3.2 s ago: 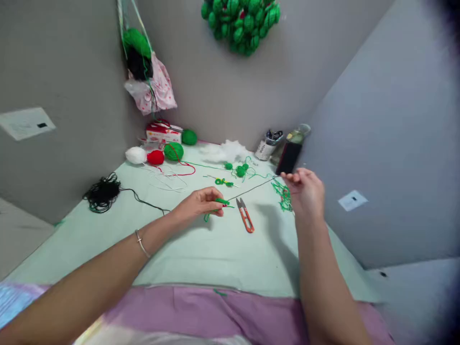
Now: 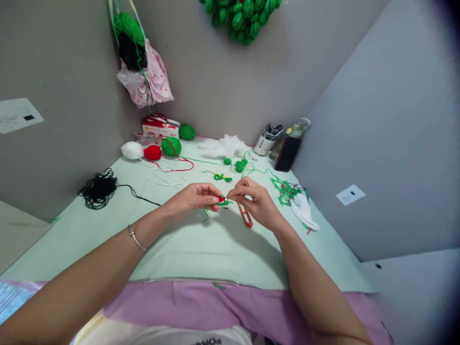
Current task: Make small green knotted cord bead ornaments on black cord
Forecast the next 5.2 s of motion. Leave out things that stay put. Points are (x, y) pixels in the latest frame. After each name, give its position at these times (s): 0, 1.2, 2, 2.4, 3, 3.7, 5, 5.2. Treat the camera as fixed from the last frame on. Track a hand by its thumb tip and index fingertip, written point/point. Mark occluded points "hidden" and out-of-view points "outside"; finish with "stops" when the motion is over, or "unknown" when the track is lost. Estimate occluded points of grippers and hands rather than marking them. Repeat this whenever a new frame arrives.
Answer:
small green and red yarn ornament: (223, 201) (217, 198) (208, 183) (209, 182) (211, 184) (216, 188) stops
orange thread snips: (245, 215) (245, 215) (245, 215) (242, 209) (249, 188) (226, 192) stops
black cord with needle: (228, 201) (216, 205) (229, 216) (229, 217) (232, 210) (231, 219) stops
left hand: (220, 200)/(221, 198) (218, 198)/(214, 195) (209, 183)/(203, 180) (209, 184)/(204, 181) (211, 186)/(205, 186) (215, 189)/(209, 189) (215, 192)/(211, 190) (215, 193)/(211, 190)
right hand: (234, 195)/(226, 199) (212, 216)/(206, 220) (237, 198)/(232, 198) (238, 202)/(234, 195) (246, 175)/(245, 183) (223, 198)/(222, 195) (219, 199)/(224, 204) (220, 199)/(224, 204)

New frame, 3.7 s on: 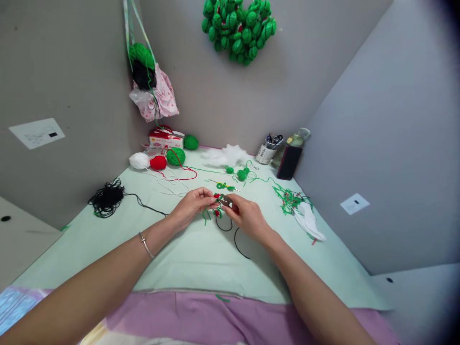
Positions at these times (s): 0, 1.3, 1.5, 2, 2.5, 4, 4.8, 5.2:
small green and red yarn ornament: (218, 197) (220, 200) (220, 200) (217, 197) (192, 192) stops
orange thread snips: (229, 202) (226, 204) (227, 204) (241, 195) (260, 201) stops
black cord with needle: (234, 228) (234, 229) (234, 229) (236, 220) (237, 221) (243, 195) (243, 185) (250, 185)
left hand: (218, 199)/(212, 198) (218, 202)/(214, 199) (218, 202)/(214, 199) (216, 197)/(211, 196) (198, 186)/(196, 181) (216, 194)/(220, 201) (209, 189)/(209, 192) (210, 193)/(207, 197)
right hand: (226, 207)/(224, 204) (222, 208)/(226, 213) (222, 208)/(226, 213) (236, 199)/(233, 200) (241, 212)/(238, 218) (248, 192)/(245, 189) (286, 172)/(285, 172) (300, 168)/(300, 171)

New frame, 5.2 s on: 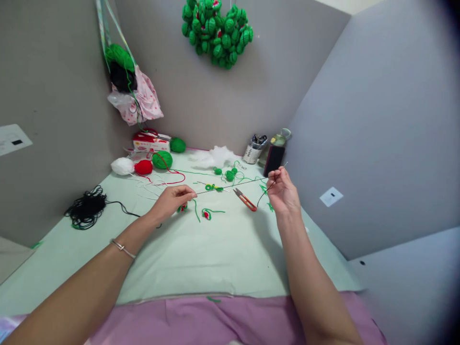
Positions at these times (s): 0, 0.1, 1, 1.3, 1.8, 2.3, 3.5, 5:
small green and red yarn ornament: (206, 214) (206, 214) (206, 214) (204, 204) (208, 204) (203, 201) (208, 205) (208, 207)
black cord with needle: (236, 185) (237, 187) (236, 216) (228, 219) (210, 218) (219, 219) (220, 219) (212, 219)
left hand: (197, 195)/(195, 199) (197, 196)/(196, 199) (205, 215)/(210, 216) (205, 202)/(207, 206) (210, 203)/(210, 202) (205, 198)/(206, 198) (208, 203)/(210, 203) (212, 209)/(207, 208)
right hand: (281, 167)/(282, 169) (285, 168)/(287, 169) (228, 190)/(229, 193) (219, 198)/(221, 201) (213, 203)/(215, 206) (215, 206)/(209, 207) stops

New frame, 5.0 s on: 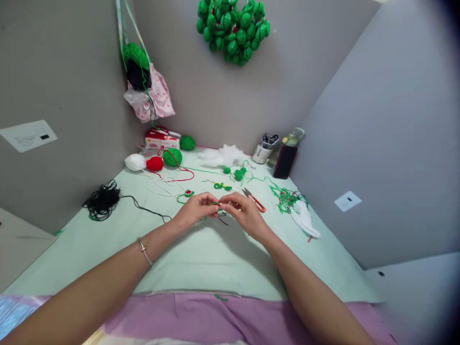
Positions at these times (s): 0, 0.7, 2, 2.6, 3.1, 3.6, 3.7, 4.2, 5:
small green and red yarn ornament: (218, 205) (220, 215) (219, 215) (219, 203) (213, 199) (214, 201) (215, 203) (215, 204) (221, 205)
black cord with needle: (222, 218) (236, 205) (257, 198) (237, 200) (223, 219) (224, 222) (224, 223) (224, 222) (217, 220)
left hand: (222, 207)/(217, 206) (222, 215)/(221, 216) (222, 214)/(220, 216) (220, 206)/(218, 203) (217, 202)/(213, 200) (216, 206)/(213, 201) (217, 207)/(213, 202) (217, 207)/(216, 205) (221, 207)/(218, 204)
right hand: (222, 205)/(220, 205) (255, 179)/(260, 187) (305, 177)/(307, 182) (247, 186)/(247, 187) (226, 209)/(223, 213) (226, 212)/(224, 216) (226, 213)/(224, 216) (221, 208)/(222, 213) (223, 210)/(221, 209)

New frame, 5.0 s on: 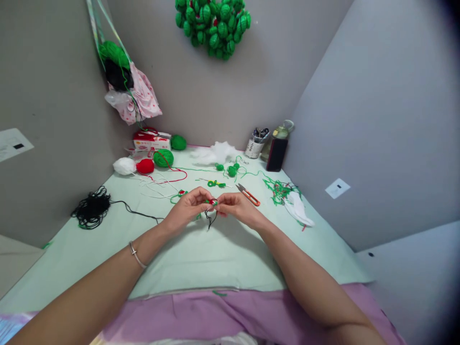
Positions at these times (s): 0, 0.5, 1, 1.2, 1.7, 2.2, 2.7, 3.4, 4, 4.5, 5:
black cord with needle: (211, 218) (202, 227) (216, 220) (208, 220) (214, 207) (233, 196) (241, 195) (239, 198) (220, 209) (220, 210) (220, 206)
right hand: (216, 208)/(215, 207) (222, 201)/(222, 206) (224, 190)/(223, 194) (220, 193)/(219, 196) (230, 183)/(231, 189) (255, 173)/(257, 179) (269, 175)/(271, 180) (260, 175)/(259, 167) (218, 198)/(219, 205) (217, 198)/(218, 203) (225, 195)/(222, 195)

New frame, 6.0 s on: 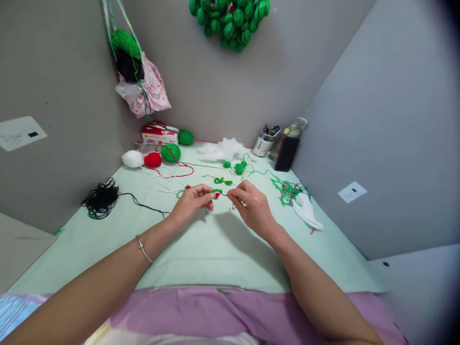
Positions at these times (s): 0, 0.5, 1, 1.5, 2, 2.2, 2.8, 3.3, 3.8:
black cord with needle: (232, 203) (230, 204) (226, 207) (226, 205) (221, 208) (221, 210) (222, 216) (217, 209) (215, 204)
left hand: (218, 194)/(215, 195) (219, 196)/(220, 199) (219, 197)/(220, 201) (220, 197)/(218, 200) (221, 200)/(217, 202) (220, 202)/(216, 204) (221, 198)/(218, 202) (221, 199)/(216, 201) (216, 195)/(211, 197)
right hand: (232, 194)/(228, 199) (230, 196)/(227, 197) (230, 198)/(226, 199) (226, 195)/(227, 192) (223, 201)/(219, 202) (225, 202)/(220, 205) (224, 207)/(213, 205) (224, 202)/(218, 205) (217, 222)/(214, 227)

